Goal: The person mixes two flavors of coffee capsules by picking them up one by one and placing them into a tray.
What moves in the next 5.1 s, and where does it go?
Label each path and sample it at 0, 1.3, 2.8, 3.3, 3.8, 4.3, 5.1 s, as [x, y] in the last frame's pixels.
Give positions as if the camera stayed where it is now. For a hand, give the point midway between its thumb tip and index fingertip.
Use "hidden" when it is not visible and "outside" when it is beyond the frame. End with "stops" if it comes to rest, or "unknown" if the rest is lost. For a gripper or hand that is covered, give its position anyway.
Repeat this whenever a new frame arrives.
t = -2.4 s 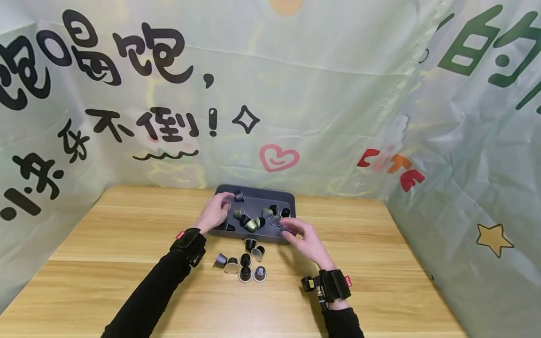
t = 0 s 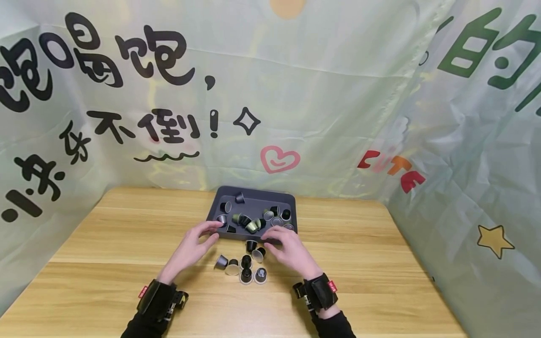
black coffee capsule: [259, 254] [259, 254] [260, 256] [265, 257] [268, 259] [270, 257] [274, 233]
right hand: [267, 244] [263, 250] [260, 257] [264, 262] [268, 264] [268, 260] [271, 236]

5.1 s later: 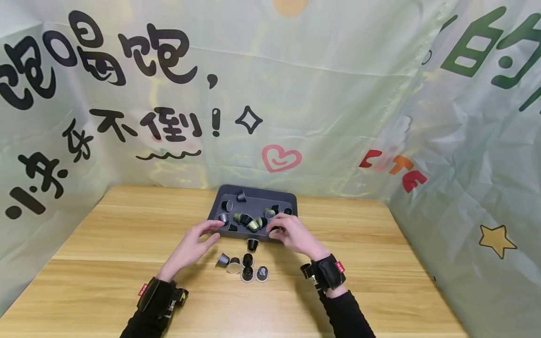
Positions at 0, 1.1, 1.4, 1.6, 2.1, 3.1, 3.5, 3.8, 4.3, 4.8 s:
black coffee capsule: [276, 232] [270, 206] [266, 205] [265, 205] [248, 202] stops
left hand: [225, 232] [225, 232] [225, 233] [225, 234] [225, 234] [232, 249] [231, 257] [230, 261] stops
right hand: [272, 235] [270, 204] [267, 204] [266, 203] [271, 202] [285, 226] [284, 228] stops

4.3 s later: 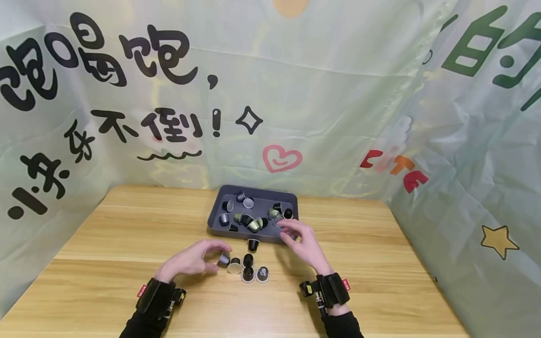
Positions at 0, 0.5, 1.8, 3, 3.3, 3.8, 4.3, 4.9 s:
silver-gray coffee capsule: [223, 261] [224, 260] [222, 255] [216, 237] [219, 229] [224, 219] [229, 211] [234, 205]
left hand: [228, 263] [228, 263] [227, 259] [228, 243] [231, 234] [235, 221] [239, 212] [242, 206]

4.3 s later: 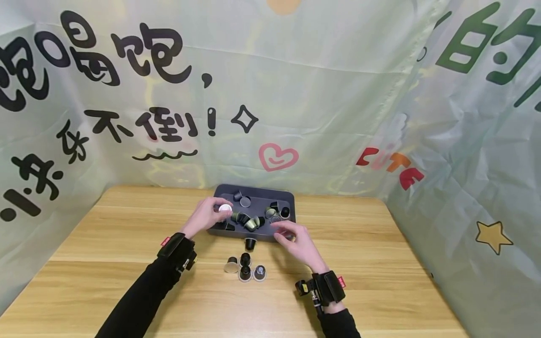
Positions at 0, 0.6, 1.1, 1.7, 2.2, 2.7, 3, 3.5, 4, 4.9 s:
silver-gray coffee capsule: [225, 210] [230, 205] [236, 203] stops
left hand: [235, 212] [238, 206] [238, 203] [222, 216] [218, 225] stops
right hand: [277, 232] [277, 232] [277, 232] [273, 240] [271, 246] [266, 263] [265, 273] stops

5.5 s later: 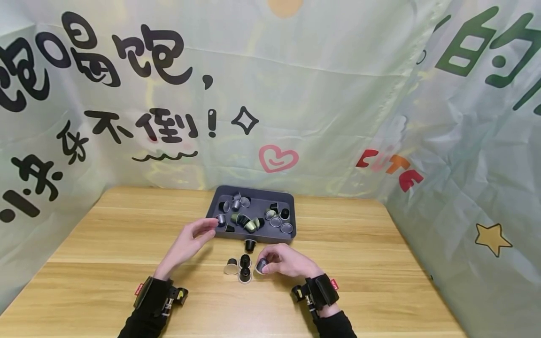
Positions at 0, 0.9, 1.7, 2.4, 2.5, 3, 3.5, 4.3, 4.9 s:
silver-gray coffee capsule: [262, 266] [267, 246] [274, 220] [264, 228] stops
left hand: [219, 228] [219, 228] [219, 229] [222, 233] [223, 234] [233, 252] [236, 260] [239, 265] [239, 268]
right hand: [263, 270] [267, 250] [274, 220] [277, 218] [279, 220] [286, 223] stops

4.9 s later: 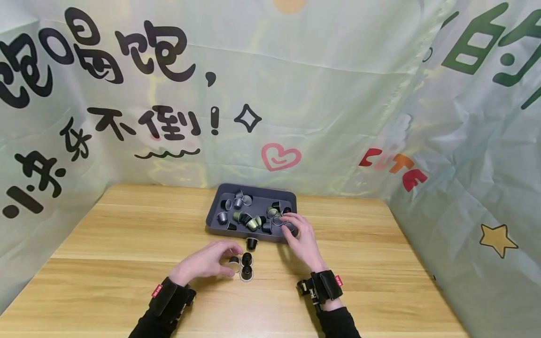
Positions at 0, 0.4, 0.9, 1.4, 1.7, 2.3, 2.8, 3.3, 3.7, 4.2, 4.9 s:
black coffee capsule: [233, 264] [233, 264] [233, 265] [230, 261] [229, 258] [229, 237] [232, 225] [239, 216] [244, 211] stops
left hand: [241, 267] [241, 267] [239, 268] [238, 263] [237, 261] [237, 242] [241, 226] [247, 216] [253, 210] [245, 212] [230, 224]
right hand: [286, 224] [286, 225] [285, 225] [285, 225] [284, 225] [285, 225] [286, 230] [283, 235] [278, 238] [272, 244] [264, 246]

